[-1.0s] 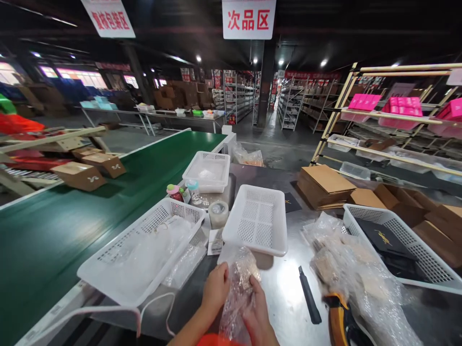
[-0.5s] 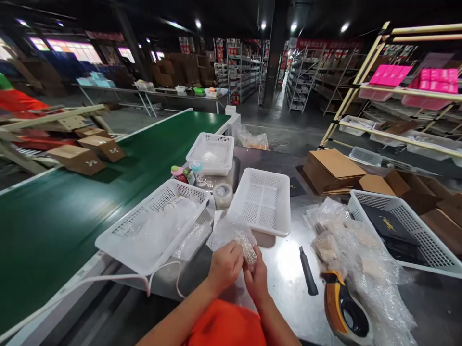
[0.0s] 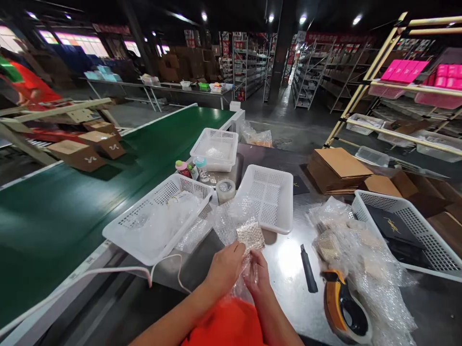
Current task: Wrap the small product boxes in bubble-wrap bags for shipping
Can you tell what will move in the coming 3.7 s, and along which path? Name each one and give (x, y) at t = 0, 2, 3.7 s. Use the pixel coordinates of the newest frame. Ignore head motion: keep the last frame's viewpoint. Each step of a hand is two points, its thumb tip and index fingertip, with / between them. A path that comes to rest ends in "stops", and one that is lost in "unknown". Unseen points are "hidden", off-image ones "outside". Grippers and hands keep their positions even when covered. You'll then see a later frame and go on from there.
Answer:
small beige box in bubble-wrap bag: (249, 240) (237, 264) (320, 244)
left hand: (242, 254)/(244, 260) (234, 248)/(231, 254) (176, 204)/(158, 196)

